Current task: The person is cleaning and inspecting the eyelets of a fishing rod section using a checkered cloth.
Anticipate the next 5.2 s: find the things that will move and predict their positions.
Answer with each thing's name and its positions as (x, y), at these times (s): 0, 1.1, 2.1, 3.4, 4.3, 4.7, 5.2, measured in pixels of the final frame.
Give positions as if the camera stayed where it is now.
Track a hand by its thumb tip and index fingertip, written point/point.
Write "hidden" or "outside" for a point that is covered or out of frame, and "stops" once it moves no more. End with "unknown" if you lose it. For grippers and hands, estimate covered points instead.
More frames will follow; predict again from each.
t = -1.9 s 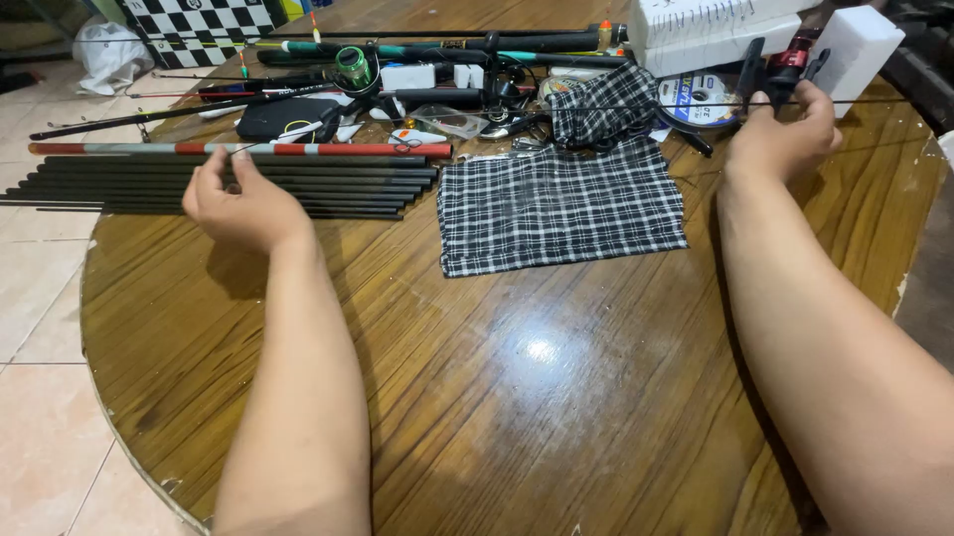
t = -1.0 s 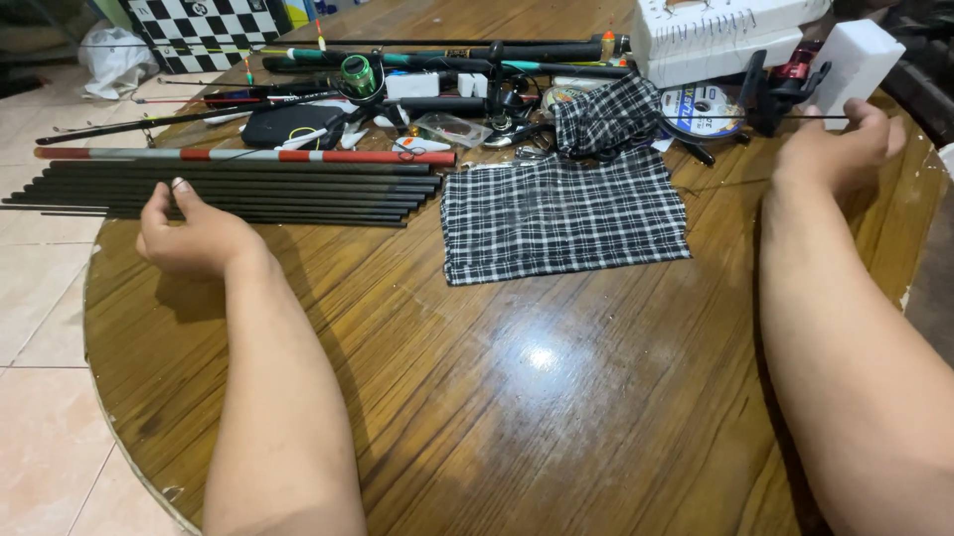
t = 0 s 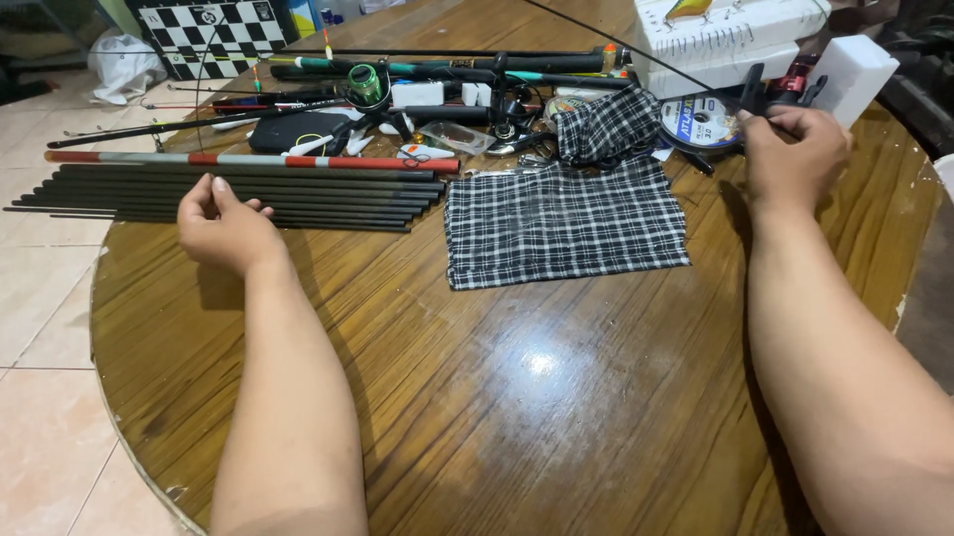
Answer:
thin black rod tip section: (534, 4) (603, 4) (732, 11) hidden (561, 156) (584, 137) (585, 150)
left hand: (212, 184)/(211, 176) (230, 170)/(240, 167) (266, 163)/(277, 162) (324, 160)/(330, 155) (379, 124)/(394, 128) (385, 132)/(380, 133) (518, 155)/(513, 149)
right hand: (752, 116)/(767, 126) (715, 148)/(729, 174) (752, 135)/(746, 144) (734, 141)/(737, 155) (653, 175)/(670, 187) (647, 156)/(647, 131) (601, 143)/(585, 129)

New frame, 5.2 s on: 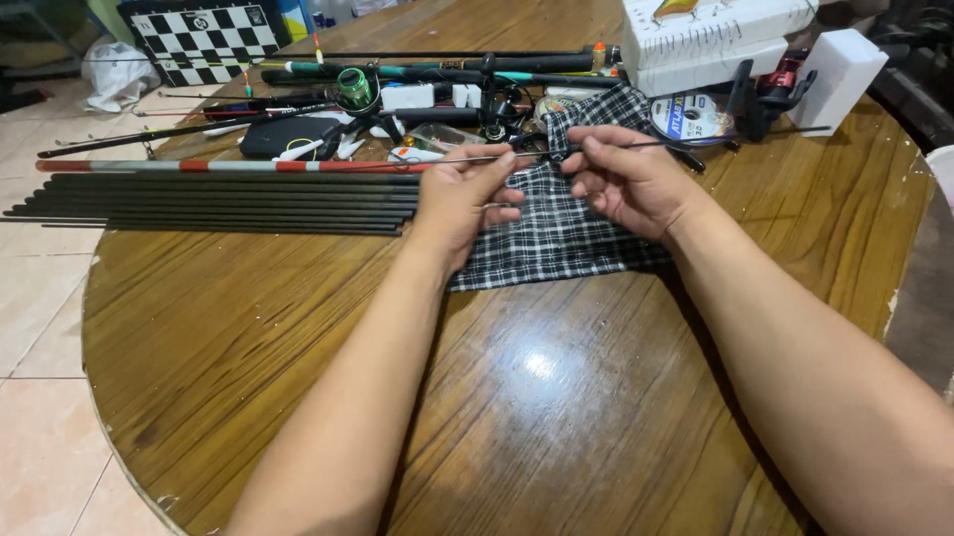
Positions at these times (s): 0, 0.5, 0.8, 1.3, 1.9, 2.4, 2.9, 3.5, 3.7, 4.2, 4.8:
thin black rod tip section: (574, 150) (592, 130) (597, 130) (606, 129) (598, 139) (611, 132) (602, 137) (608, 138) (608, 121) (636, 156) (604, 204)
left hand: (507, 157)/(503, 151) (382, 138)/(393, 139) (379, 145)/(387, 152) (336, 132)/(363, 137) (428, 141)/(428, 149) (349, 147)/(356, 149) (398, 147)/(376, 144) (413, 147)/(418, 148) (416, 148)/(421, 149) (459, 164)/(457, 165) (467, 217)/(467, 213)
right hand: (590, 143)/(573, 129) (655, 98)/(624, 117) (653, 103)/(626, 119) (657, 104)/(633, 117) (641, 112)/(616, 125) (650, 108)/(625, 121) (639, 110)/(615, 124) (587, 137)/(580, 165) (568, 146)/(585, 157) (582, 169)/(578, 163) (580, 203)/(578, 202)

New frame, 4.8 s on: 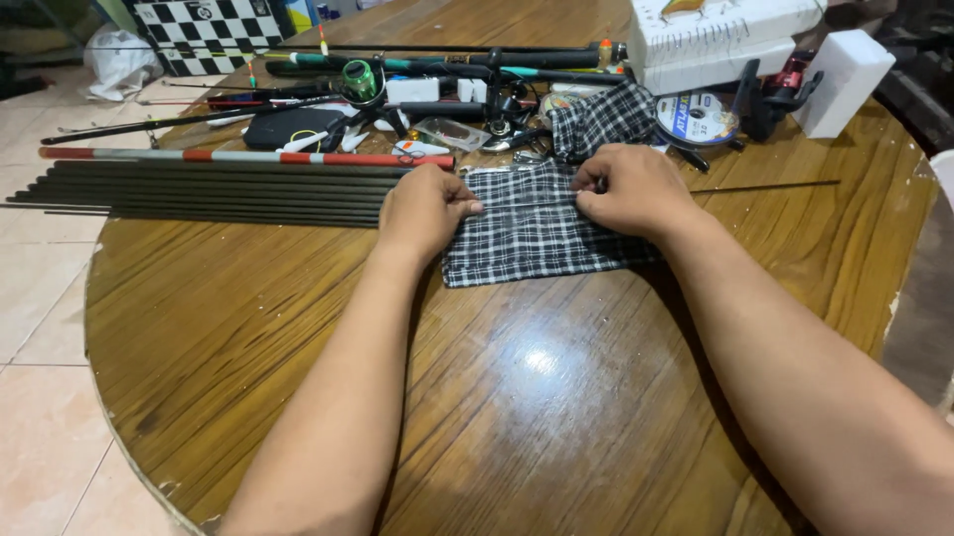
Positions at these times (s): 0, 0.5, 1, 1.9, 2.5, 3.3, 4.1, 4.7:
dark tubular rod section: (224, 219) (224, 219) (195, 231) (353, 160) (394, 144) (420, 154) (440, 151) (486, 147)
small black-and-white checkered cloth: (602, 121) (602, 121) (602, 121) (602, 121) (602, 121) (609, 119) (595, 146) (605, 110)
left hand: (473, 209)/(473, 205) (343, 229)/(344, 221) (334, 246)/(333, 239) (456, 163)/(453, 150) (496, 137)/(498, 146) (503, 145)/(512, 153) (486, 135)/(492, 149) (506, 135)/(509, 142)
right hand: (586, 196)/(584, 195) (416, 226)/(414, 219) (382, 240)/(394, 236) (549, 148)/(547, 146) (586, 150)/(584, 149) (648, 126)/(655, 142) (659, 137)/(630, 113) (619, 123)/(608, 124)

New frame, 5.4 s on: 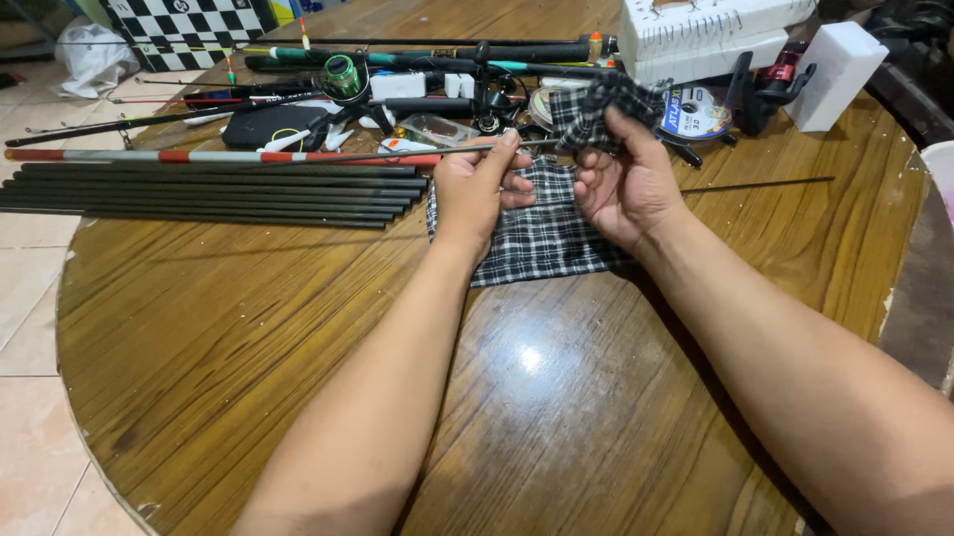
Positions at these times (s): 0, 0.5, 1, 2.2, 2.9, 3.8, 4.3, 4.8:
dark tubular rod section: (455, 150) (438, 133) (454, 142) (463, 141) (373, 166) (402, 200) (402, 255) (400, 234)
small black-and-white checkered cloth: (604, 115) (629, 107) (607, 109) (637, 103) (724, 89) (577, 145) (558, 144) (550, 140)
left hand: (512, 132)/(514, 144) (454, 120)/(464, 134) (503, 133)/(498, 133) (464, 125)/(451, 126) (445, 133)/(456, 146) (611, 187)/(569, 149) (537, 148)/(532, 127) (547, 141)/(493, 111)
right hand: (617, 110)/(605, 147) (638, 107)/(624, 145) (618, 103)/(604, 143) (619, 112)/(619, 139) (685, 100)/(686, 114) (580, 163)/(587, 145) (573, 169)/(560, 136) (561, 164)/(554, 117)

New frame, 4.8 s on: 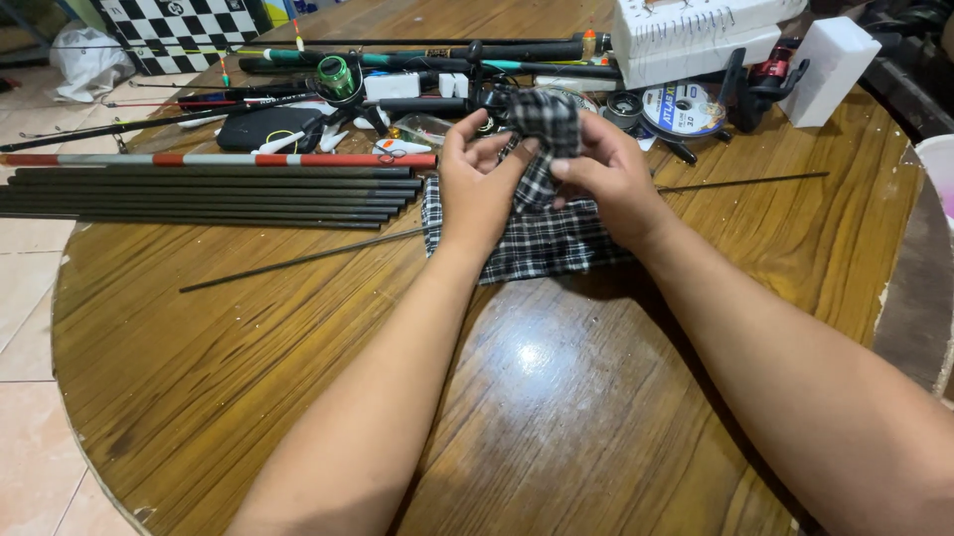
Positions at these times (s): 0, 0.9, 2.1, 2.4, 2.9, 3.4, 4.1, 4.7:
dark tubular rod section: (395, 237) (400, 245) (387, 202) (410, 192) (416, 190) (404, 186) (413, 171) (418, 191)
small black-and-white checkered cloth: (543, 141) (543, 150) (634, 89) (629, 85) (629, 79) (624, 89) (613, 100) (591, 113)
left hand: (540, 142)/(487, 113) (534, 151)/(524, 141) (500, 165)/(492, 162) (507, 137)/(498, 138) (531, 143)/(519, 144) (525, 141)/(521, 146) (512, 145)/(508, 146) (534, 151)/(525, 152)
right hand: (553, 165)/(546, 119) (551, 156)/(581, 125) (650, 113)/(645, 86) (639, 120)/(641, 103) (627, 110)/(631, 112) (627, 114)/(623, 127) (619, 119)/(612, 142) (593, 133)/(594, 153)

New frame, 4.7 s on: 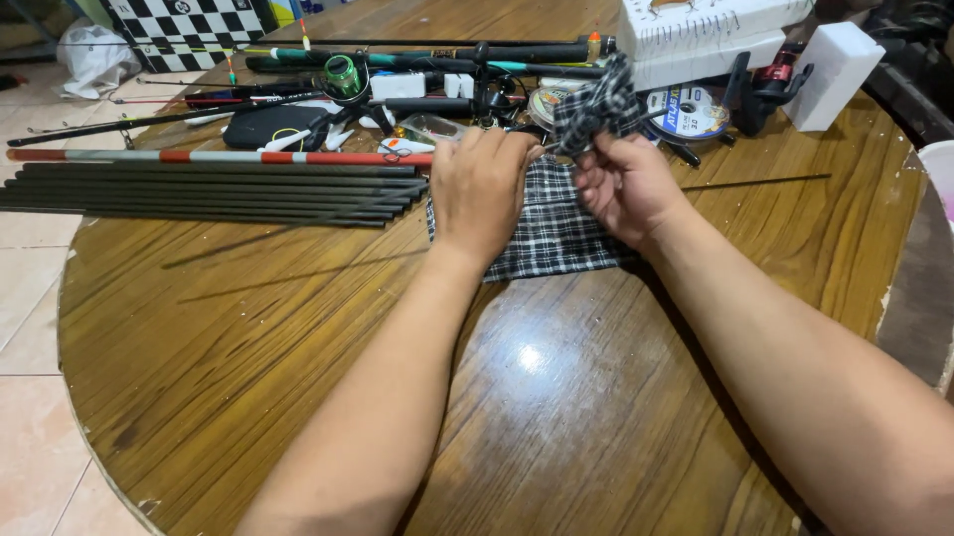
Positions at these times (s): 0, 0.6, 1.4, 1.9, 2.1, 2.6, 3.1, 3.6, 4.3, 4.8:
dark tubular rod section: (425, 185) (433, 191) (437, 133) (451, 132) (476, 139) (471, 129) (480, 134) (507, 140) (514, 139) (486, 133)
small black-and-white checkered cloth: (599, 109) (602, 107) (654, 90) (627, 97) (613, 99) (625, 95) (626, 95) (597, 106) (592, 107) (661, 74)
left hand: (543, 145)/(533, 146) (541, 149)/(540, 150) (530, 144)/(531, 147) (447, 114)/(455, 133) (490, 115)/(489, 142) (418, 119)/(441, 120) (464, 124)/(465, 127) (469, 108)/(480, 133) (483, 112)/(473, 135) (464, 128)/(437, 122)
right hand: (601, 129)/(601, 149) (603, 121)/(597, 146) (658, 107)/(644, 130) (629, 115)/(622, 136) (612, 118)/(606, 140) (624, 115)/(616, 137) (630, 108)/(617, 132) (594, 128)/(586, 150) (592, 126)/(584, 144) (661, 102)/(647, 122)

